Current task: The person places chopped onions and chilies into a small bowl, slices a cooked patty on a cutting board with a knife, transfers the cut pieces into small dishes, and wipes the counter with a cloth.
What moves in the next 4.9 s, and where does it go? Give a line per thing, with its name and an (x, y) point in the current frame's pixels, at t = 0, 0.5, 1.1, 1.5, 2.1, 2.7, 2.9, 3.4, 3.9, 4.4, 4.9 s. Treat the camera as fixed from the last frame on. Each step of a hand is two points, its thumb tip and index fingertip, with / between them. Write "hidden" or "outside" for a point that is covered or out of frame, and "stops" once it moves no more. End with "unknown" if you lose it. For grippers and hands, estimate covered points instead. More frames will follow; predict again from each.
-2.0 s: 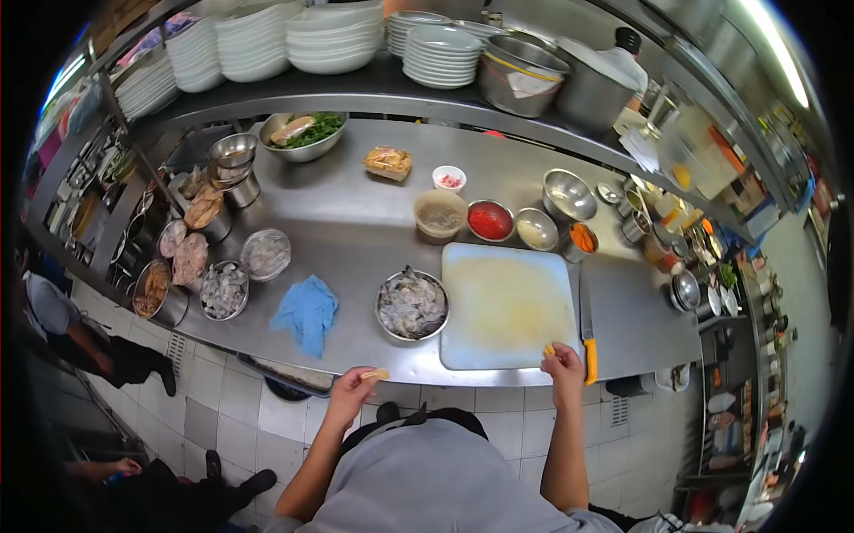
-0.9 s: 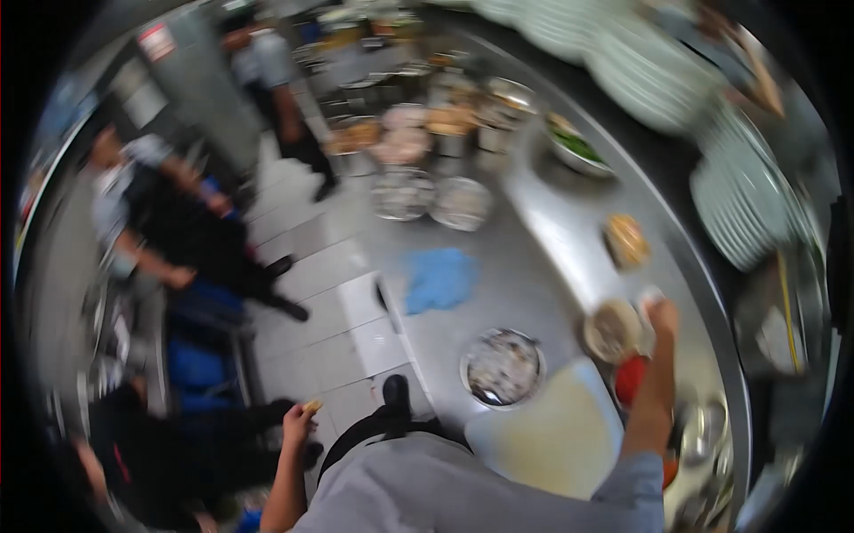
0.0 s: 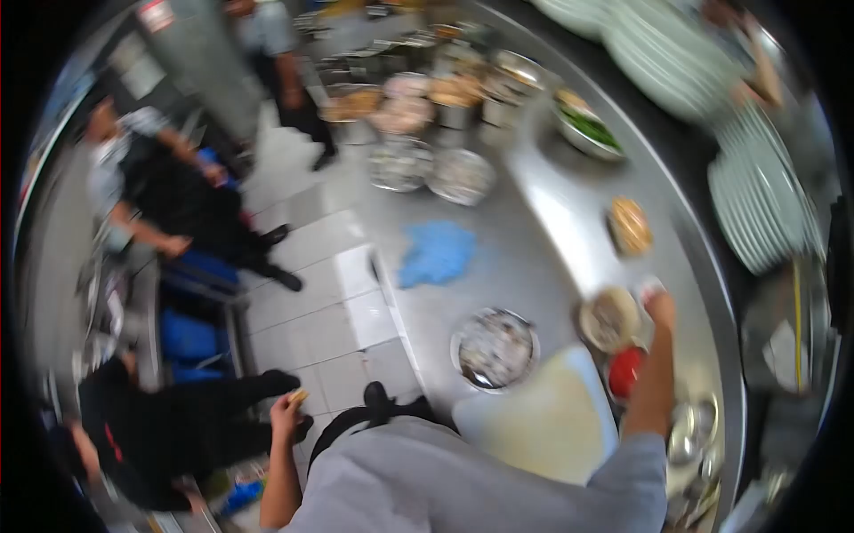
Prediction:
small yellow pastry piece: (659, 292) (668, 293) (183, 489) hidden hidden hidden hidden hidden hidden hidden hidden
longer yellow pastry piece: (298, 397) (295, 394) (294, 425) (287, 496) outside (282, 529) (249, 510) (257, 464) (297, 487) (288, 497) (318, 512)
left hand: (299, 398)/(299, 394) (296, 394)/(296, 393) (294, 428)/(296, 425) (289, 499)/(289, 495) outside (283, 531)/(284, 530) (250, 514)/(252, 513) (242, 514)/(245, 512) (255, 522)/(258, 521) (198, 524)/(201, 521) (180, 512)/(180, 510)
right hand: (645, 290)/(652, 300) (670, 296)/(671, 293) (184, 486)/(178, 477) unknown

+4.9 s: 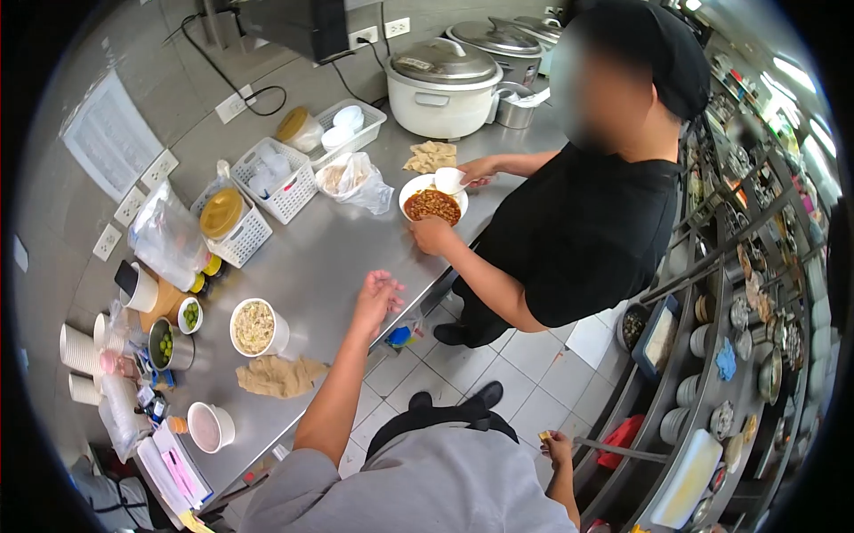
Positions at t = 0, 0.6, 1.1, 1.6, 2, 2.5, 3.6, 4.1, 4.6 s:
longer yellow pastry piece: (544, 436) (570, 464) (594, 468) (594, 457) (595, 465) (596, 473) (691, 433) (799, 428) hidden
left hand: (392, 281)/(389, 276) (485, 395)/(482, 393) (514, 402)/(510, 398) (509, 381)/(506, 379) (516, 386)/(513, 385) (517, 398)/(514, 397) (658, 343)/(657, 342) (727, 363)/(734, 360) (732, 372)/(739, 366)
right hand: (544, 435)/(543, 434) (571, 467)/(570, 464) (595, 469)/(594, 468) (594, 460)/(594, 458) (590, 469)/(589, 469) (600, 474)/(598, 475) (697, 437)/(697, 438) unknown

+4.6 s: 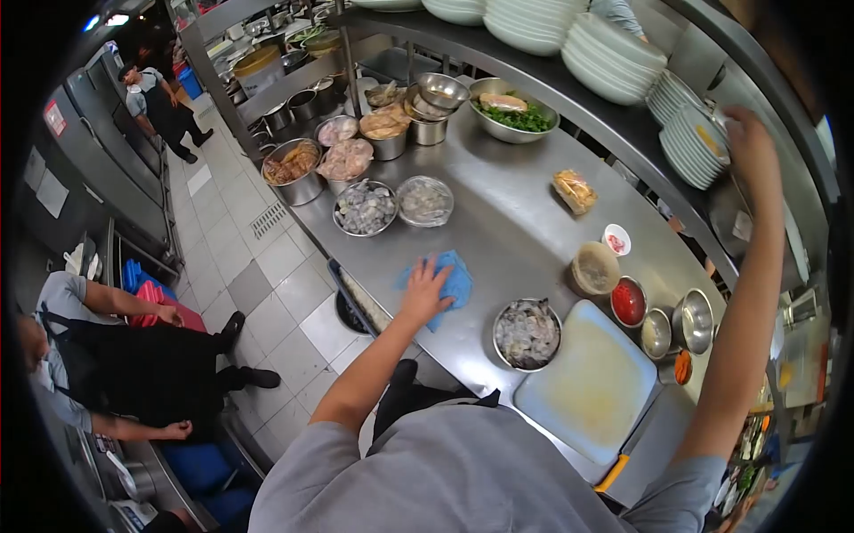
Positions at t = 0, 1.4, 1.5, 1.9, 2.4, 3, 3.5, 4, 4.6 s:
steel bowl of raw shrimp: (526, 334) (526, 334) (526, 334) (526, 334) (526, 334) (526, 334) (528, 307) (525, 258) (525, 258)
left hand: (451, 297)/(447, 276) (341, 236)/(345, 238) (359, 253)/(365, 262) (507, 408)/(499, 412) (526, 474)/(522, 472) (526, 405)/(534, 394) (522, 342)/(528, 344) (483, 333)/(484, 318) (474, 345)/(483, 332)
right hand: (731, 123)/(731, 110) (441, 387)/(439, 392) (455, 420)/(451, 427) (471, 508)/(465, 513) (484, 493)/(487, 493) (463, 487)/(462, 485) (476, 467)/(474, 466) (489, 481)/(485, 480) (462, 477)/(460, 475)

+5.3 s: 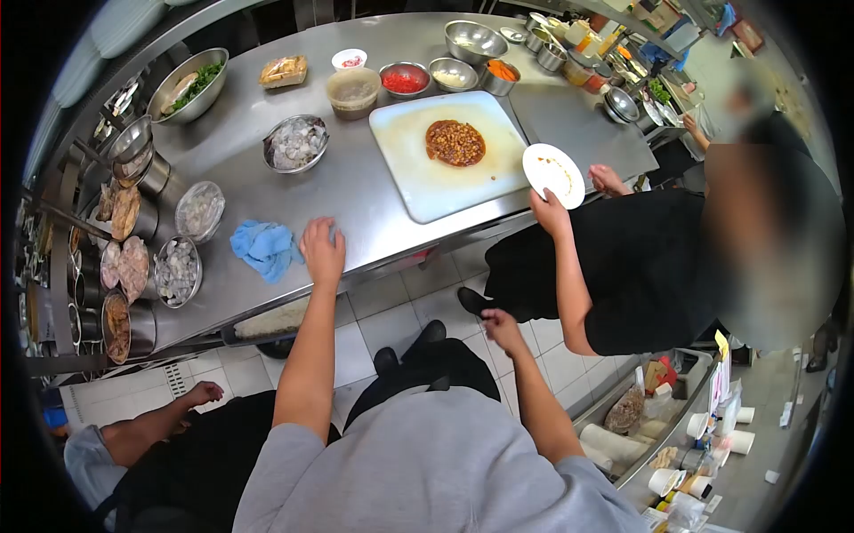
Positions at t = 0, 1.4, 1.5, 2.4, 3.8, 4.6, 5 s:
long knife with yellow handle: (520, 125) (545, 151) (546, 151) (496, 113) (504, 114) (496, 121) (501, 121)
left hand: (338, 233)/(332, 220) (338, 227)/(332, 219) (362, 221)/(358, 213) (439, 252)/(435, 248) (456, 101)/(451, 90) stops
right hand: (483, 322)/(483, 313) (549, 179)/(549, 177) (550, 186)/(551, 185) (529, 148)/(532, 140) (527, 164)/(527, 158) stops

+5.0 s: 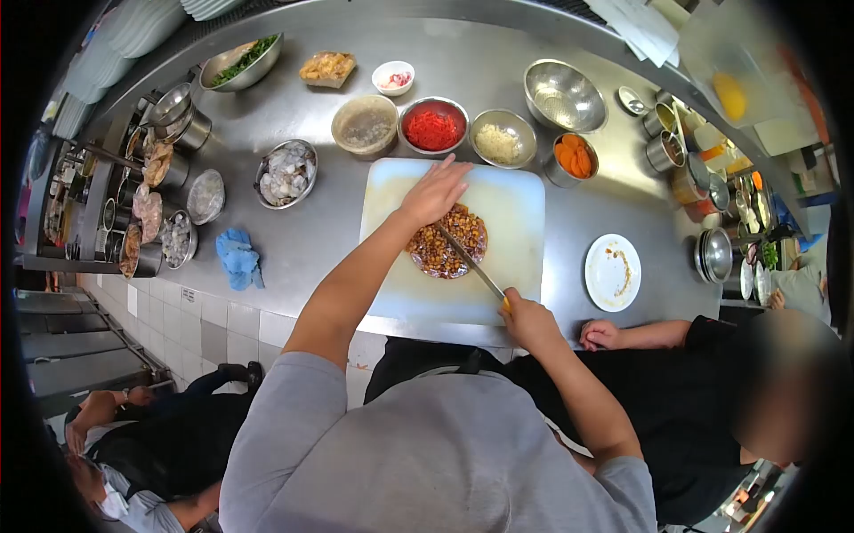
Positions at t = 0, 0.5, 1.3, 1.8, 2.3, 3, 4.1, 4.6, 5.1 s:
long knife with yellow handle: (474, 265) (455, 268) (453, 268) (454, 269) (481, 249) (490, 246) (488, 251) (531, 274) (519, 306)
left hand: (465, 186)/(468, 166) (435, 176)/(441, 156) (442, 191)/(446, 170) (443, 191)/(448, 171) (468, 165)/(470, 148) (486, 182)/(490, 172) (490, 185)/(494, 171) (415, 280)/(474, 236) (429, 271)/(493, 226)
right hand: (502, 312)/(513, 302) (490, 321)/(503, 310) (489, 317)/(498, 310) (485, 316)/(494, 307) (512, 300)/(521, 281) (520, 293)/(529, 284) (512, 295)/(521, 285) (533, 345)/(545, 337) (515, 374)/(528, 364)

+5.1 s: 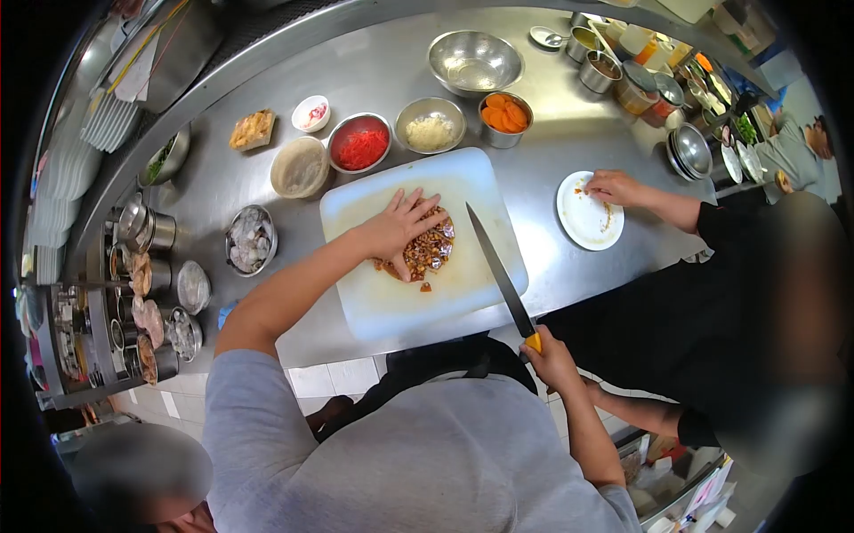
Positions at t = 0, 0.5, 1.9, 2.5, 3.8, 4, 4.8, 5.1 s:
long knife with yellow handle: (503, 280) (494, 270) (436, 267) (443, 270) (416, 273) (417, 270) (426, 280) (426, 280)
round brown nut patty: (416, 245) (411, 253) (404, 258) stops
left hand: (402, 280)/(445, 214) (419, 288)/(423, 221) (435, 195)/(442, 175) (437, 194)/(446, 173) unknown
right hand: (523, 347)/(534, 333) (522, 334)/(532, 323) (470, 322)/(482, 316) (474, 318)/(482, 308) (453, 328)/(464, 318) stops

